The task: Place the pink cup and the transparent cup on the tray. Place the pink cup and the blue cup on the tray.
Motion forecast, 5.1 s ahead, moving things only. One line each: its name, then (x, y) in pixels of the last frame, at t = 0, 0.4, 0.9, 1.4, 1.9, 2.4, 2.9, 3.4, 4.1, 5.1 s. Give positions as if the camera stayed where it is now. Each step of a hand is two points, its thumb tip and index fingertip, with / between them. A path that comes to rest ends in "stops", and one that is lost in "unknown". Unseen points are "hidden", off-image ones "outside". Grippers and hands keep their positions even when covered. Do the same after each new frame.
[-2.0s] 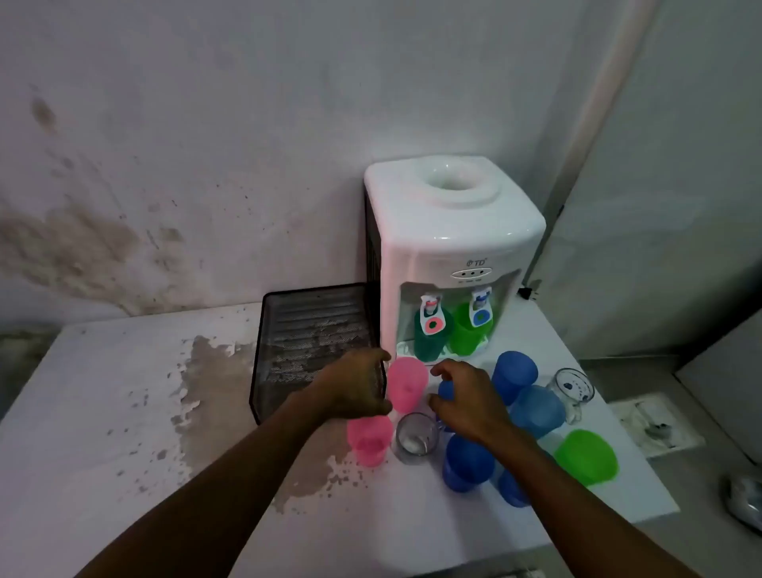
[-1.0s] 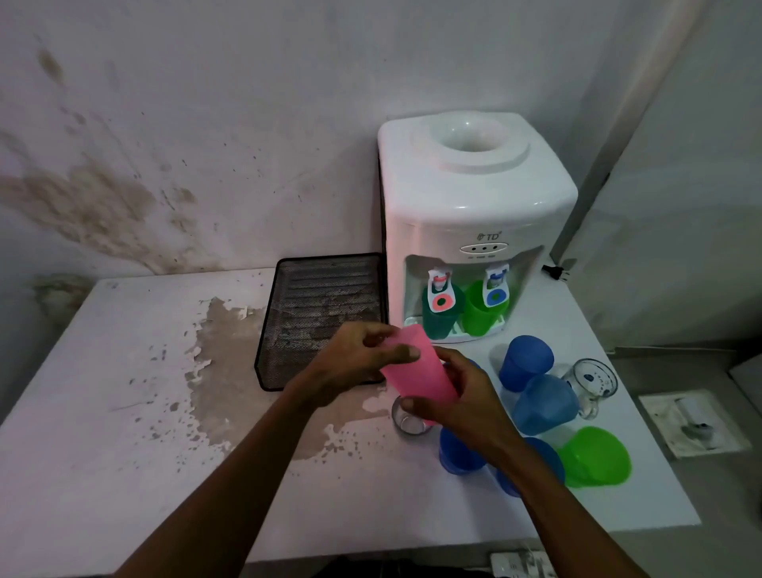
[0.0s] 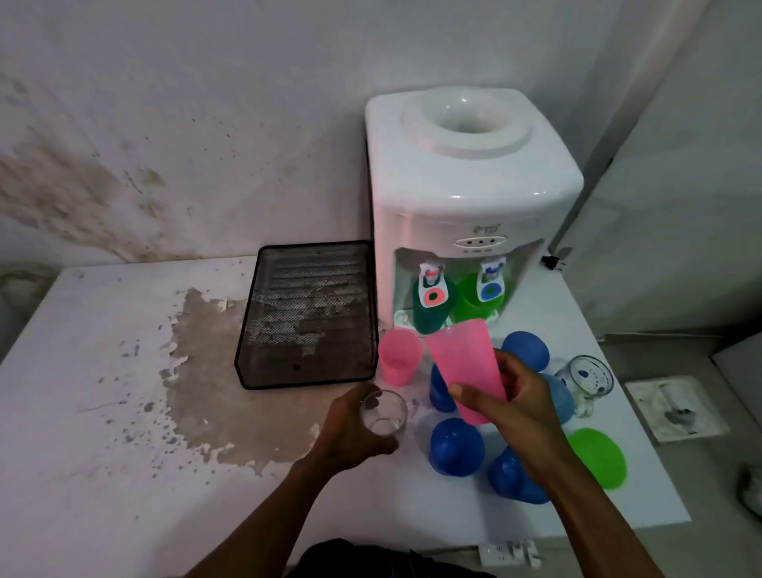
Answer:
pink plastic cup: (469, 369) (358, 320) (324, 265) (323, 251) (324, 256) (321, 261) (324, 260) (320, 253) stops
small clear glass mug: (385, 414) (291, 342) (284, 265) (284, 262) (280, 258) (269, 247) (281, 257) (274, 251) stops
pink plastic cup: (400, 355) (400, 355) (400, 355) (400, 355) (400, 355) (400, 355) (400, 355) (400, 355) (400, 355) (325, 334)
dark blue plastic cup: (442, 390) (442, 390) (442, 390) (442, 390) (442, 390) (442, 390) (442, 390) (442, 390) (442, 390) (436, 371)
left hand: (398, 447)/(381, 396) (304, 331)/(293, 327) (270, 246)/(295, 259) (268, 266)/(292, 255) (266, 267)/(286, 253) (261, 248)/(260, 255) (287, 265)/(274, 237) (289, 270)/(258, 233) (383, 369)/(380, 326) (322, 303)/(311, 315)
right hand: (453, 389)/(474, 350) (336, 332)/(373, 307) (301, 271)/(328, 255) (301, 256)/(327, 240) (308, 262)/(326, 234) (314, 259)/(318, 235) (311, 260)/(319, 230) (294, 263)/(318, 224) (416, 366)/(422, 348) (417, 389)/(450, 351)

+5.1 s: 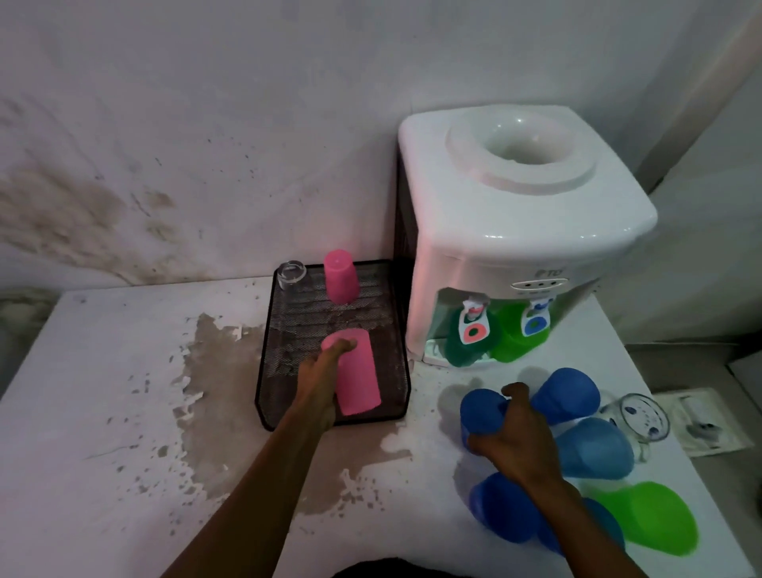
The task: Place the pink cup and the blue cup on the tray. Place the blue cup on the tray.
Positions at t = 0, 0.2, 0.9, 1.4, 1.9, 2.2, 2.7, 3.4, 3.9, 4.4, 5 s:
pink plastic cup: (354, 371) (331, 369) (300, 316) (305, 316) (303, 314) (303, 313) (301, 312) (294, 314) stops
dark blue plastic cup: (482, 418) (445, 398) (358, 356) (360, 302) (361, 280) (360, 276) (360, 275) (370, 270) stops
dark blue plastic cup: (504, 507) (504, 507) (504, 507) (504, 507) (504, 507) (504, 507) (504, 507) (504, 507) (504, 507) (496, 489) (381, 385)
dark blue plastic cup: (589, 526) (589, 526) (589, 526) (589, 526) (589, 526) (589, 526) (589, 526) (589, 526) (589, 526) (600, 536) (502, 458)
left hand: (355, 343)/(340, 353) (321, 338)/(326, 360) (307, 322)/(282, 298) (309, 327)/(288, 289) (308, 327)/(284, 286) (308, 325)/(286, 285) (308, 325)/(285, 287) (323, 330)/(290, 292) (474, 500)/(490, 436) (507, 537)/(516, 465) (369, 353)/(366, 355)
right hand: (463, 441)/(496, 396) (429, 415)/(459, 370) (349, 336)/(348, 345) (352, 309)/(374, 285) (369, 278)/(372, 255) (370, 263)/(367, 249) (365, 279)/(361, 243) (366, 344)/(371, 311) (510, 433)/(517, 406) (565, 543)/(583, 481) (489, 488)/(511, 421)

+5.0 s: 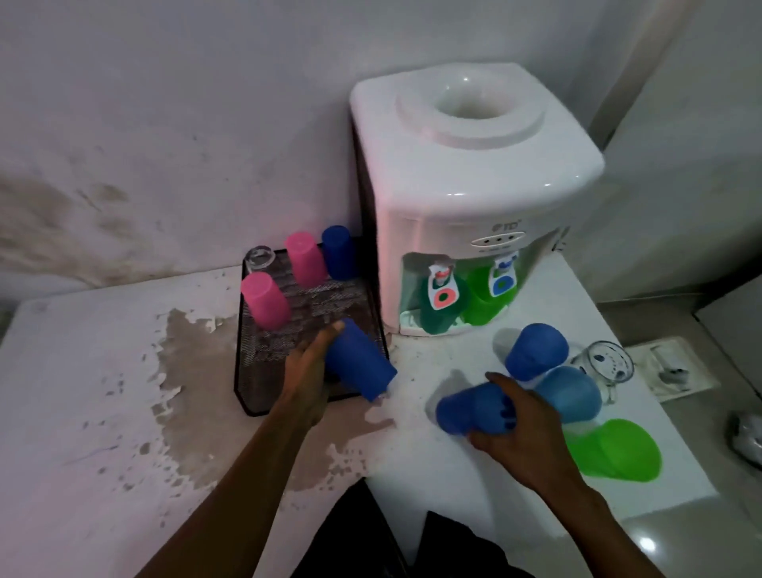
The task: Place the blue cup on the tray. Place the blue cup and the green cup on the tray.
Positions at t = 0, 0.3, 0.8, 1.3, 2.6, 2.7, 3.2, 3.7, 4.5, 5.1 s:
dark blue plastic cup: (358, 359) (321, 342) (317, 307) (312, 294) (308, 289) stops
dark blue plastic cup: (475, 410) (408, 354) (359, 333) (346, 323) (335, 283) (336, 284) (337, 278) (345, 278) stops
bright green plastic cup: (616, 452) (616, 452) (616, 452) (616, 452) (616, 452) (616, 452) (616, 452) (616, 452) (605, 442) (603, 439)
left hand: (340, 326)/(339, 329) (297, 304)/(322, 316) (301, 281)/(324, 292) (301, 279)/(321, 281) (277, 300)/(256, 263) (278, 300)/(255, 263) (283, 303)/(245, 258) (339, 317)/(339, 307) (557, 410)/(587, 357) (581, 430)/(583, 364)
right hand: (466, 440)/(484, 376) (398, 374)/(429, 329) (354, 328)/(364, 301) (331, 313)/(354, 299) (340, 272)/(333, 257) (340, 272)/(333, 253) (341, 284)/(333, 235) (371, 346)/(374, 308) (582, 454)/(656, 421) (587, 453)/(630, 412)

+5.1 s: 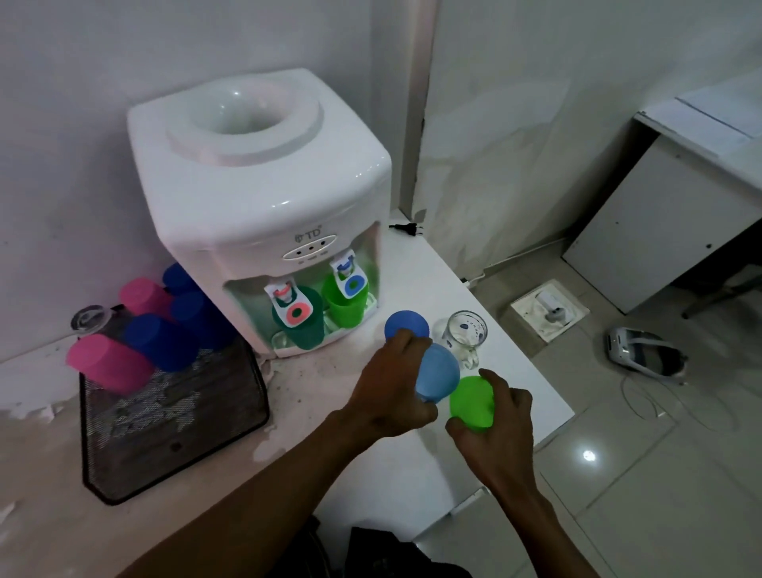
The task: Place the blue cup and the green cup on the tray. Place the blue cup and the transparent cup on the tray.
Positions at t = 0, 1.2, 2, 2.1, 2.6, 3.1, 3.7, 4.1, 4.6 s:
light blue plastic cup: (435, 373) (114, 422) (122, 395) (122, 396) (114, 396) (108, 401) stops
bright green plastic cup: (473, 402) (187, 390) (164, 376) (163, 377) (165, 376) (173, 379) stops
dark blue plastic cup: (406, 327) (406, 327) (406, 327) (406, 327) (406, 327) (406, 327) (406, 327) (411, 332) (388, 344)
clear glass mug with blue print: (463, 334) (463, 334) (463, 334) (463, 334) (463, 334) (463, 334) (463, 334) (465, 333) (445, 346)
left hand: (434, 406)/(428, 343) (104, 394)/(119, 410) (132, 410)/(83, 384) (133, 410)/(86, 383) (132, 410)/(74, 380) (143, 364)/(130, 365) (387, 363)/(374, 315) (416, 356)/(390, 301) (401, 369)/(380, 321)
right hand: (448, 424)/(477, 373) (181, 399)/(213, 357) (169, 394)/(175, 350) (169, 394)/(172, 351) (158, 408)/(172, 350) (219, 402)/(230, 369) (433, 360)/(471, 336) (433, 340)/(482, 321) (418, 357)/(450, 332)

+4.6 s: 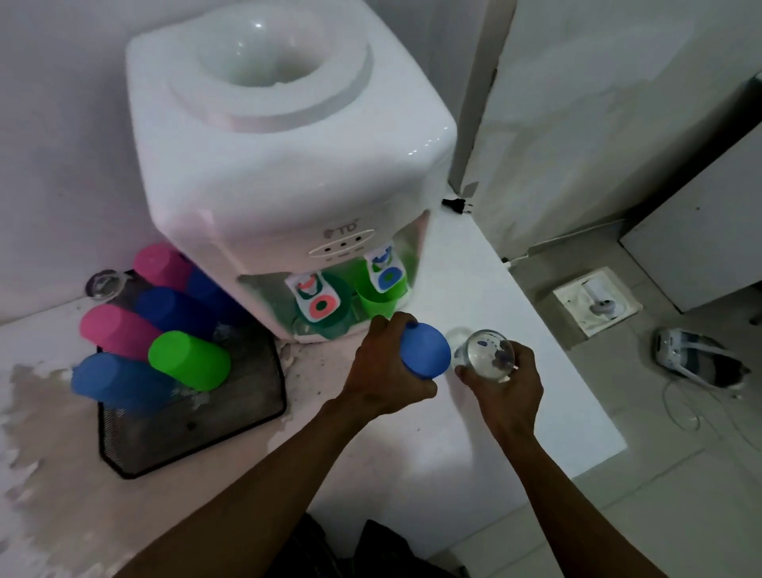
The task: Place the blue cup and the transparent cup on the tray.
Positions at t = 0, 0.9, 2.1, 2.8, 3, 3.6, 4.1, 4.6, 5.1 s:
dark blue plastic cup: (423, 350) (152, 439) (121, 413) (133, 427) stops
clear glass mug with blue print: (487, 356) (295, 405) (253, 395) (235, 383) (219, 366) (237, 337) (239, 336) (235, 339) (232, 342)
left hand: (436, 386)/(417, 324) (148, 441)/(105, 415) (98, 405)/(51, 400) (261, 421)/(199, 365) (254, 386)/(198, 354) (254, 332)/(229, 335) (256, 341)/(221, 330) (254, 339)/(220, 323) (353, 343)/(301, 302)
right hand: (456, 368)/(497, 343) (270, 430)/(293, 388) (226, 416)/(260, 370) (207, 361)/(243, 370) (203, 354)/(218, 367) (309, 376)/(315, 385) (321, 385)/(322, 387) (329, 371)/(336, 366) (361, 310)/(403, 276)

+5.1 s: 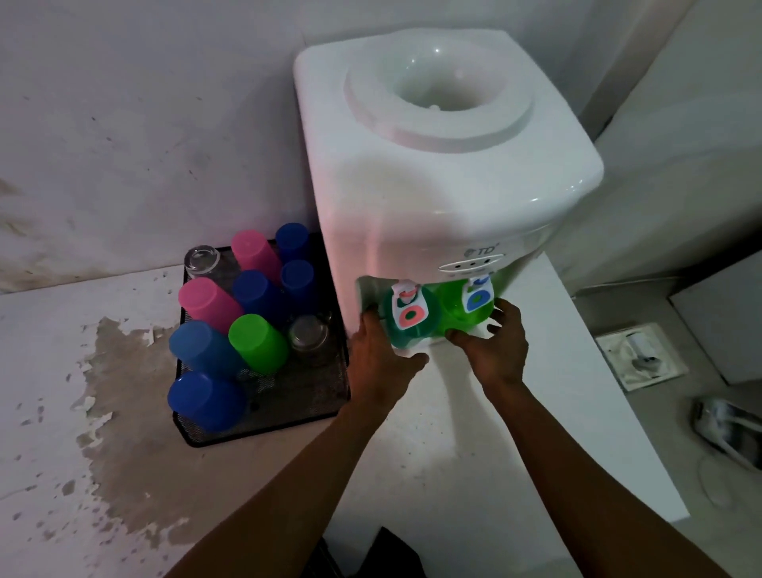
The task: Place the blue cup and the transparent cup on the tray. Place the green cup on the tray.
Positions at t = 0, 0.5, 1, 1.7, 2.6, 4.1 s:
teal plastic cup: (408, 319) (412, 338) (373, 399) (276, 384) (267, 375) (245, 383)
bright green plastic cup: (463, 306) (461, 317) (448, 388) (340, 385) (302, 381) (300, 379)
left hand: (432, 358)/(385, 309) (436, 339)/(398, 308) (386, 378)/(361, 370) (277, 394)/(246, 355) (265, 397)/(246, 349) (257, 394)/(222, 346)
right hand: (445, 327)/(488, 301) (443, 325)/(472, 301) (435, 381)/(462, 356) (336, 412)/(359, 376) (299, 405)/(311, 349) (290, 410)/(310, 347)

